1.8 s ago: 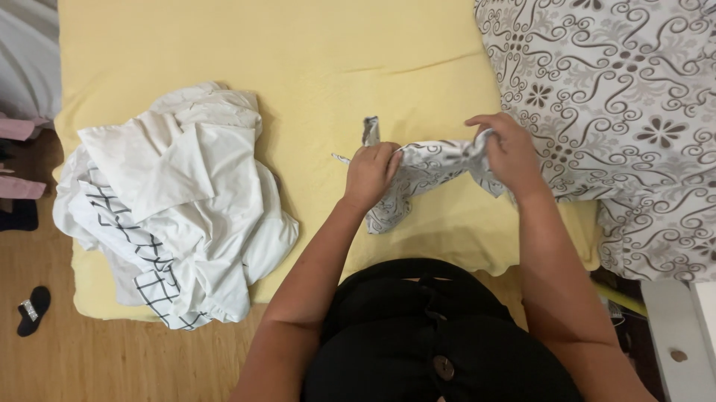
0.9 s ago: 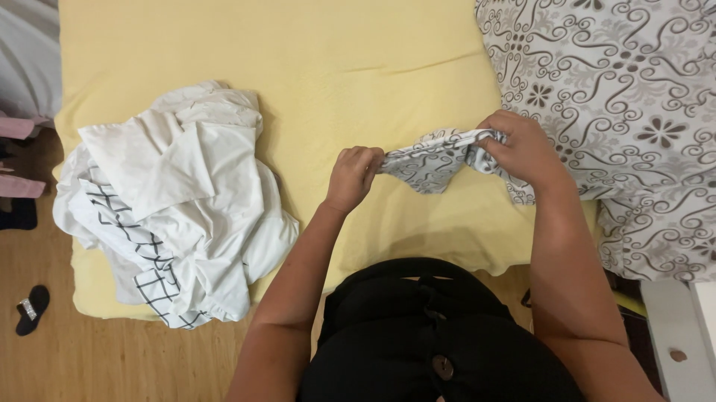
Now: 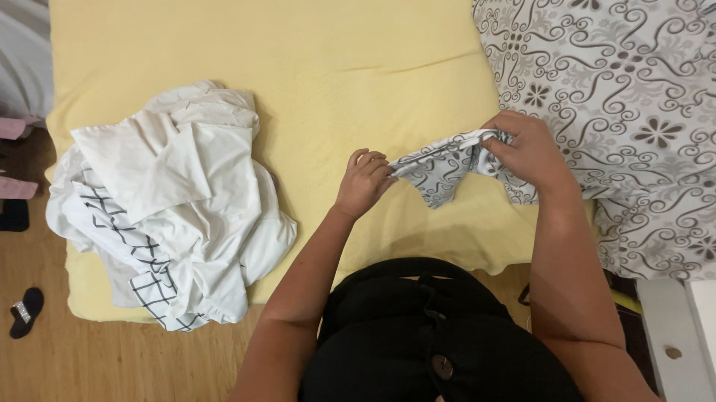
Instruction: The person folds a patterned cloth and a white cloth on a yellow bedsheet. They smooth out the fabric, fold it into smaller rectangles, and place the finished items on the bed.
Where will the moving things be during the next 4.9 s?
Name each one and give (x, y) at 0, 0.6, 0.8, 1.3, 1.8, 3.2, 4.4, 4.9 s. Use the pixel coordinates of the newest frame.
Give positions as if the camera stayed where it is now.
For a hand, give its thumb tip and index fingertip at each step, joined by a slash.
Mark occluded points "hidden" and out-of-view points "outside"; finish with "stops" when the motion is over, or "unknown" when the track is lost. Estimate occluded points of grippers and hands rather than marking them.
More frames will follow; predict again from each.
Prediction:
gray swirl-patterned pillowcase: (445, 165) (406, 162) (400, 155) (403, 91) (409, 155) (402, 162) (410, 173) (413, 170)
left hand: (394, 178)/(389, 172) (293, 128)/(296, 122) (290, 113)/(288, 112) (295, 140)/(295, 136) (351, 219)/(357, 204) (383, 149)/(369, 122) (387, 235)/(380, 207) (387, 238)/(384, 208)
right hand: (486, 143)/(482, 133) (483, 163)/(489, 142) (481, 143)/(483, 127) (510, 134)/(502, 119) (479, 199)/(475, 194) (439, 133)/(446, 112) (484, 180)/(496, 169) (467, 170)/(472, 147)

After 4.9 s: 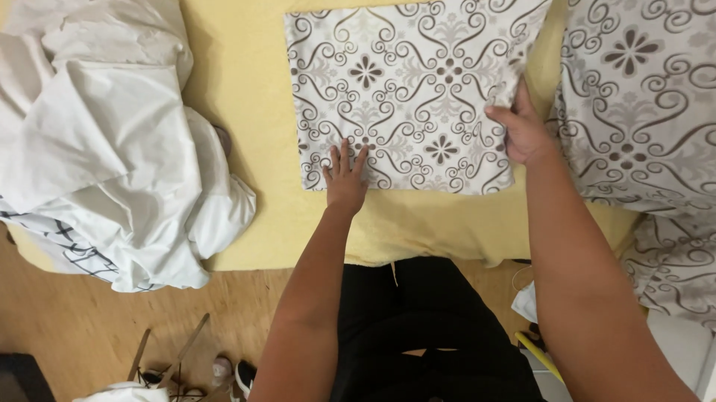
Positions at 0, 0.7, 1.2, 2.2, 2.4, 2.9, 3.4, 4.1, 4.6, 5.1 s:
gray swirl-patterned pillowcase: (408, 98) (360, 91) (350, 94) (352, 102) (356, 105) (362, 103) (366, 108) (352, 114) (299, 113) (301, 108)
left hand: (364, 183)/(365, 145) (361, 170)/(354, 146) (357, 165)/(345, 138) (353, 161)/(343, 149) (357, 165)/(348, 156) (356, 178)/(352, 162) (370, 181)/(370, 158) (391, 198)/(380, 162) (316, 199)/(305, 164) (281, 190)/(273, 174)
right hand: (485, 113)/(502, 71) (372, 125)/(392, 79) (370, 95)/(375, 64) (385, 100)/(389, 88) (393, 153)/(392, 145) (424, 148)/(432, 130) (416, 159)/(433, 129) (393, 128)/(407, 104) (312, 104)/(324, 67) (268, 120)/(272, 82)

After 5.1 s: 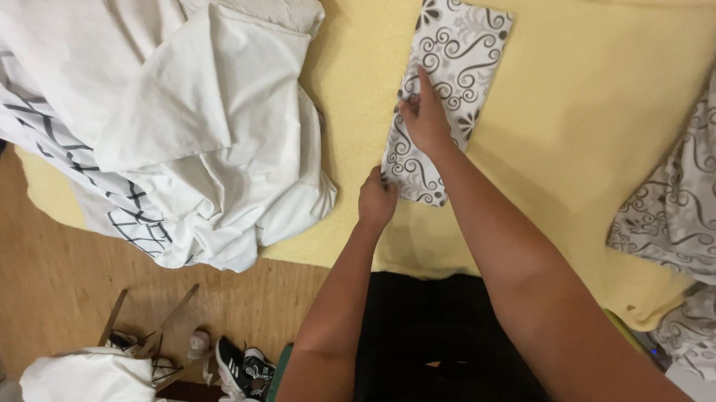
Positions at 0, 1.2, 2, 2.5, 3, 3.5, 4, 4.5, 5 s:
gray swirl-patterned pillowcase: (447, 103) (452, 126) (526, 138) (538, 124) (532, 120) (534, 130) (540, 129) outside outside
left hand: (392, 183)/(384, 165) (427, 170)/(417, 156) (440, 146)/(422, 128) (481, 158)/(489, 120) (507, 149)/(501, 107) (452, 147)/(425, 123) (444, 125)/(443, 124) outside (507, 134)/(520, 77)
right hand: (406, 107)/(426, 68) (464, 166)/(444, 161) (560, 181)/(563, 178) (505, 143)/(515, 118) (554, 119)/(567, 91) (586, 163)/(615, 146) (613, 149)/(609, 141) outside (553, 126)/(582, 79)

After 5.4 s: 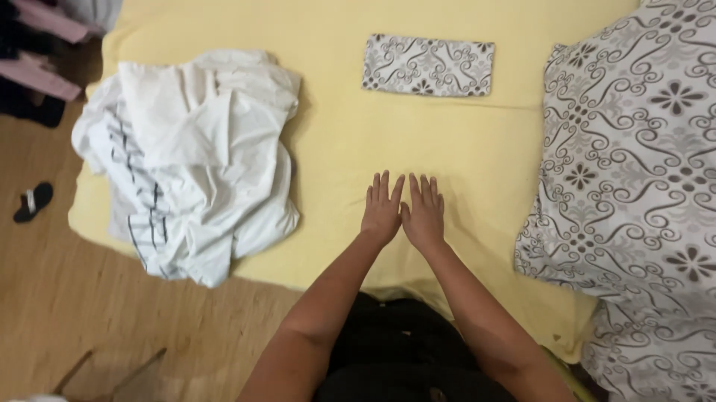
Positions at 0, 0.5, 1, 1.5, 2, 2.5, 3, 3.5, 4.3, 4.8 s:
plain white pillowcase: (179, 117) (179, 117) (179, 117) (179, 117) (179, 117) (179, 117) (179, 117) (235, 144) (254, 174) (275, 189)
left hand: (398, 210)/(400, 175) (372, 235)/(374, 201) (326, 256)/(325, 221) (313, 250)/(311, 217) (310, 235)/(302, 201) (282, 220)/(279, 188) (248, 188)/(244, 160) (256, 200)/(260, 192) (227, 150)/(226, 152) (242, 196)/(239, 148)
right hand: (403, 205)/(412, 175) (376, 235)/(383, 203) (329, 257)/(339, 229) (315, 252)/(321, 222) (311, 234)/(314, 202) (285, 221)/(292, 193) (248, 206)/(248, 184) (281, 181)/(285, 176) (288, 176)/(285, 171) (303, 175)/(297, 150)

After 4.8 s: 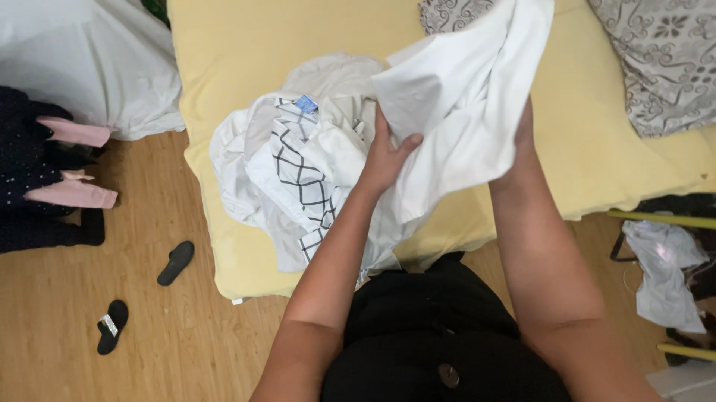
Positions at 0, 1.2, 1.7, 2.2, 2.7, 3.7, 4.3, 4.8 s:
plain white pillowcase: (464, 106) (566, 161) (607, 154) (542, 125) (509, 126) (541, 118) (590, 89) (584, 67)
left hand: (422, 136)/(391, 99) (467, 109)/(471, 120) (530, 142)/(528, 144) (510, 123)/(486, 105) (535, 152)/(524, 146) (586, 103)/(570, 110) (659, 60)/(645, 65) (559, 95)/(558, 114)
right hand: (489, 78)/(461, 67) (639, 134)/(627, 126) (681, 116)/(659, 98) (624, 116)/(631, 113) (548, 170)/(559, 155) (555, 149)/(536, 152) (566, 73)/(601, 37) outside

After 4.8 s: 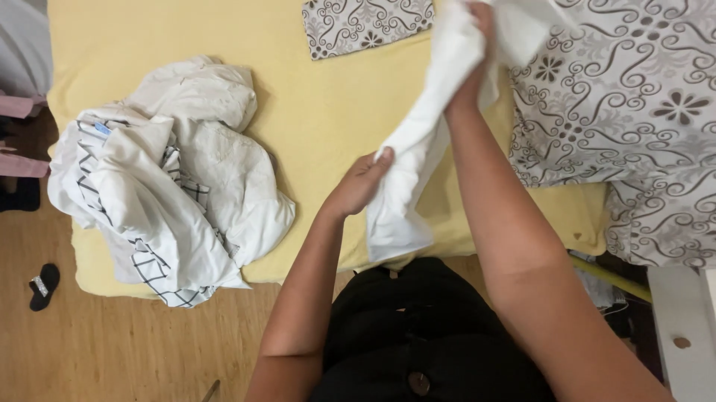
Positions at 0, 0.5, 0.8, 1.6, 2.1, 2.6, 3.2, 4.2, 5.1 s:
plain white pillowcase: (431, 117) (394, 109) (392, 112) (408, 110) (412, 141) (410, 145) (421, 128) (428, 125) (445, 118)
left hand: (389, 152)/(404, 165) (333, 196)/(310, 182) (357, 215)/(349, 189) (351, 166)/(347, 159) (371, 205)/(345, 197) (321, 166)/(317, 149) (341, 115)/(339, 126) (363, 112)/(353, 106) (391, 152)/(392, 148)
right hand: (458, 25)/(454, 13) (407, 172)/(409, 156) (400, 213)/(399, 201) (501, 148)/(490, 139) (525, 173)/(541, 157) (529, 155)/(541, 140) (502, 117)/(523, 107) (400, 141)/(391, 129) (397, 155)/(396, 146)

